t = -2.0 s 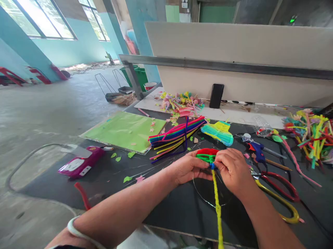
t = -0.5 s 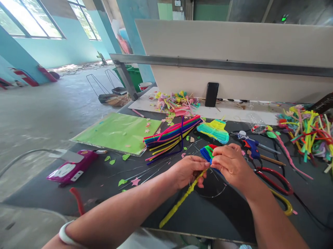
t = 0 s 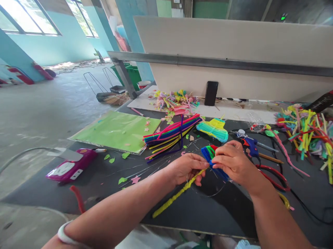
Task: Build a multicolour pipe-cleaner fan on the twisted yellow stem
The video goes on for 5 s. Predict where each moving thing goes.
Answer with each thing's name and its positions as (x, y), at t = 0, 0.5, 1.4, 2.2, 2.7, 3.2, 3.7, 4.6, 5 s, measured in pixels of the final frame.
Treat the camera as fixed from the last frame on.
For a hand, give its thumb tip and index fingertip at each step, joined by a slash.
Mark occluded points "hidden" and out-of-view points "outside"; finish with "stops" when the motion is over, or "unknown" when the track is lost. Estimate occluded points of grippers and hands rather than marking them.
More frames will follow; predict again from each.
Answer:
red, green and blue pipe-cleaner fan on yellow stem: (209, 157) (210, 147) (209, 163) (210, 149) (221, 157) (214, 152) (221, 159) (208, 155) (208, 154)
left hand: (210, 165)/(208, 169) (209, 159)/(208, 161) (209, 172)/(206, 174) (202, 159)/(205, 161) (200, 167)/(212, 153) (197, 161)/(207, 149) (201, 149)/(202, 142) (207, 159)/(203, 159) (207, 158)/(204, 157)
right hand: (214, 163)/(212, 163) (214, 153)/(216, 161) (216, 167)/(213, 171) (211, 156)/(214, 162) (219, 155)/(221, 156) (225, 145)/(214, 147) (223, 155)/(217, 154) (211, 160)/(208, 153) (211, 159)/(210, 155)

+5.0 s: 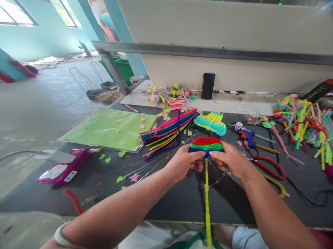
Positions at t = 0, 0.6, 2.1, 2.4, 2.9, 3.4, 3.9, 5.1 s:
left hand: (206, 153)/(203, 152) (208, 156)/(205, 157) (204, 150)/(203, 151) (201, 147)/(202, 146) (197, 139)/(201, 142) (197, 140)/(202, 145) (198, 151)/(197, 147) (195, 150)/(194, 147)
right hand: (210, 153)/(209, 149) (209, 156)/(204, 146) (216, 155)/(213, 153) (217, 145)/(215, 147) (213, 149)/(210, 145) (216, 146)/(215, 147) (222, 146)/(223, 145) (221, 148)/(219, 146)

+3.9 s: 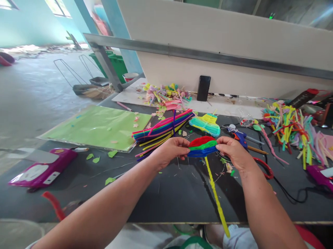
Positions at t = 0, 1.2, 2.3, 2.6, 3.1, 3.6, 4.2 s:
red, green and blue pipe-cleaner fan on yellow stem: (203, 150) (201, 149) (197, 140) (200, 139) (203, 141) (199, 136) (197, 135)
left hand: (193, 151)/(191, 147) (190, 150)/(189, 147) (201, 151)/(197, 141) (197, 151)/(198, 149) (188, 136)/(199, 147) (190, 147)/(192, 141) (192, 151)/(194, 144)
right hand: (216, 146)/(217, 145) (215, 148)/(214, 146) (212, 145)/(212, 139) (217, 138)/(212, 133) (214, 140)/(209, 137) (217, 136)/(211, 139) (213, 139)/(213, 144)

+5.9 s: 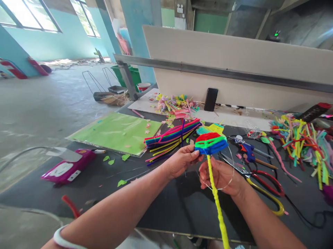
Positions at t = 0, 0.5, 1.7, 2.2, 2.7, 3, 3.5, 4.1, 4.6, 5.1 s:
red, green and blue pipe-cleaner fan on yellow stem: (210, 147) (213, 153) (208, 154) (208, 153) (207, 154) (216, 149) (227, 145) (207, 147) (207, 150) (205, 149)
left hand: (200, 153)/(201, 156) (204, 157)/(206, 157) (205, 158)/(204, 149) (205, 158)/(209, 150) (207, 158)/(209, 148) (194, 145)/(199, 141) (209, 181)/(215, 151) (201, 152)/(204, 152) (205, 156)/(202, 156) (203, 154)/(199, 156)
right hand: (211, 158)/(202, 170) (214, 165)/(208, 167) (208, 166)/(204, 170) (211, 164)/(206, 169) (209, 166)/(204, 172) (217, 160)/(211, 161) (225, 153)/(221, 158) (227, 150)/(224, 145) (223, 149)/(224, 153) (222, 151)/(221, 151)

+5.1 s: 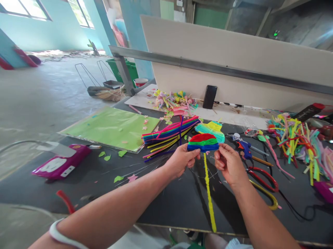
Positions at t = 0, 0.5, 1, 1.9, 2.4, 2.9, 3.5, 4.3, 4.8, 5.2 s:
red, green and blue pipe-cleaner fan on yellow stem: (203, 145) (205, 146) (205, 148) (208, 154) (209, 156) (208, 156) (210, 153) (211, 152) (205, 159) (206, 159)
right hand: (219, 147)/(219, 147) (220, 146)/(219, 143) (217, 147)/(218, 155) (220, 152)/(220, 154) (218, 153)/(221, 155) (219, 152)/(221, 154) (221, 149)/(223, 152) (225, 145)/(225, 150) (217, 150)/(215, 153) (214, 153)/(214, 155)

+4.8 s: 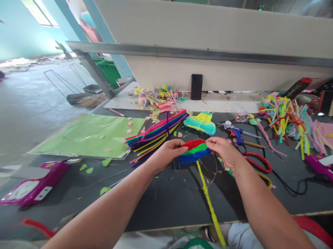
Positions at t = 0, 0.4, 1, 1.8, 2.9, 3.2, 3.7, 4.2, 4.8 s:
red, green and blue pipe-cleaner fan on yellow stem: (195, 154) (195, 154) (195, 154) (198, 151) (204, 144) (200, 141) (196, 135) (195, 136) (193, 137)
left hand: (189, 148)/(187, 151) (190, 149)/(186, 151) (191, 151)/(190, 148) (196, 160)/(196, 136) (190, 145)/(192, 154) (186, 142)/(188, 149) (182, 139)/(184, 144) (182, 140)/(184, 145) (186, 146)/(191, 148)
right hand: (206, 143)/(205, 146) (203, 146)/(205, 148) (200, 147)/(196, 144) (202, 144)/(198, 141) (210, 138)/(205, 135) (218, 130)/(209, 134) (209, 140)/(210, 143) (210, 139)/(210, 141) (208, 139)/(208, 140)

